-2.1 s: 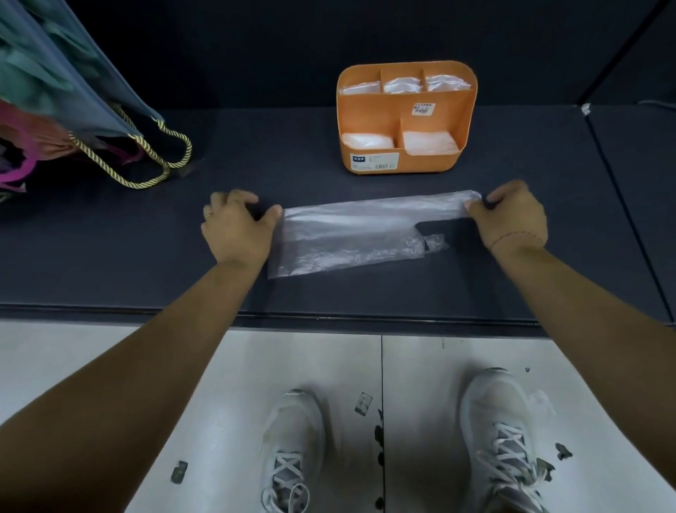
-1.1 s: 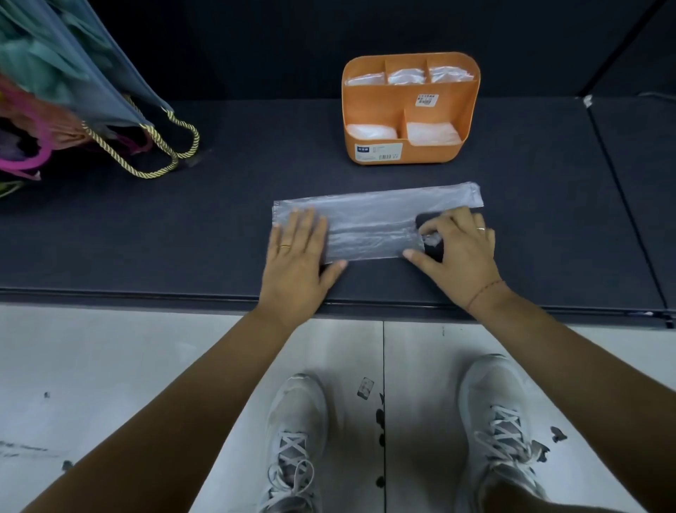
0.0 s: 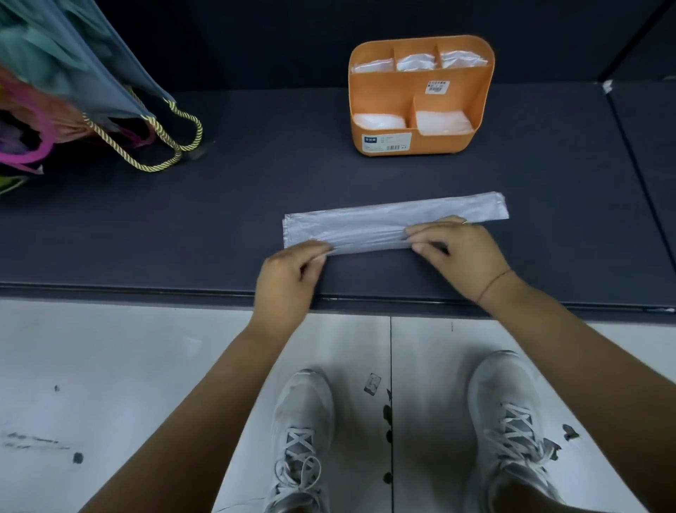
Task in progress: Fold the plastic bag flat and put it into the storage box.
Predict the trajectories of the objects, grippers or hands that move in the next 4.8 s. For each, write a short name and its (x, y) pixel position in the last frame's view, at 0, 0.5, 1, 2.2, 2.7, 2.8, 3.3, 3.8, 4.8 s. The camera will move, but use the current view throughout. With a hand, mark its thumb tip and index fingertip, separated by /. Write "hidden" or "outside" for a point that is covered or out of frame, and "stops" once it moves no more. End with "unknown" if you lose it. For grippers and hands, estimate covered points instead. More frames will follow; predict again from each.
translucent white plastic bag: (389, 224) (389, 220) (399, 216) (395, 214) (394, 211) (394, 211) (397, 208) (410, 240) (382, 247)
left hand: (318, 251)/(327, 244) (290, 217)/(290, 223) (342, 236)/(328, 205) (341, 233)/(324, 189) (342, 230)/(327, 185) (341, 230)/(327, 185) (337, 230)/(328, 184) (480, 260)/(483, 229) (318, 199)/(315, 186)
right hand: (415, 241)/(407, 238) (423, 202)/(430, 207) (350, 238)/(344, 199) (489, 209)/(497, 199) (482, 212)/(487, 211) (487, 209)/(489, 211) (492, 216)/(492, 201) (551, 218)/(511, 239) (416, 257)/(417, 248)

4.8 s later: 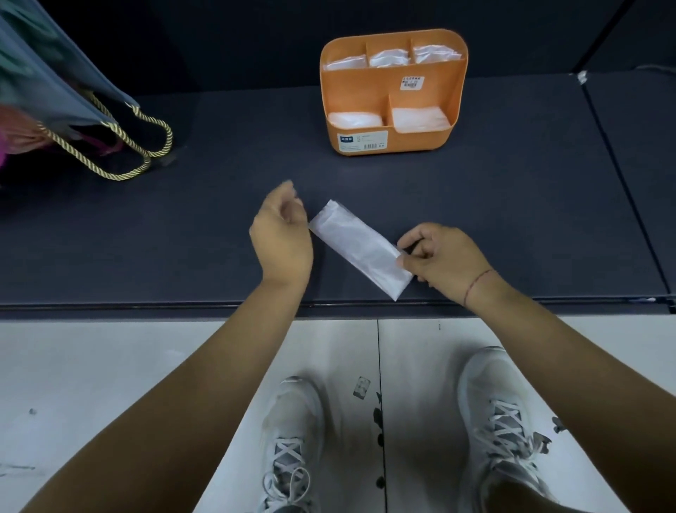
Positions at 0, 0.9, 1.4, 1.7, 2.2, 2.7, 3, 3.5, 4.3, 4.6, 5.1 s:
translucent white plastic bag: (363, 249) (370, 262) (361, 251) (368, 258) (365, 256) (382, 228) (417, 190) (457, 137) (431, 162) (423, 169) (430, 162)
orange compartment storage box: (393, 93) (393, 93) (393, 93) (393, 93) (393, 93) (393, 93) (393, 93) (382, 115) (390, 149) (391, 149) (392, 142)
left hand: (295, 202)/(291, 189) (366, 289)/(376, 261) (342, 272)/(335, 283) (363, 266)/(354, 230) (387, 286)/(341, 229) (375, 211)/(375, 209) (380, 159)/(378, 159) (379, 159)/(377, 165) (388, 178)/(316, 103) (398, 187)/(317, 103) (368, 161)/(298, 119)
right hand: (398, 258)/(398, 248) (392, 287)/(377, 273) (377, 245)/(382, 252) (366, 244)/(372, 253) (363, 255)/(371, 247) (397, 217)/(396, 189) (429, 188)/(425, 190) (466, 137)/(465, 142) (437, 168)/(431, 157) (412, 171)/(426, 159) (442, 158)/(459, 128)

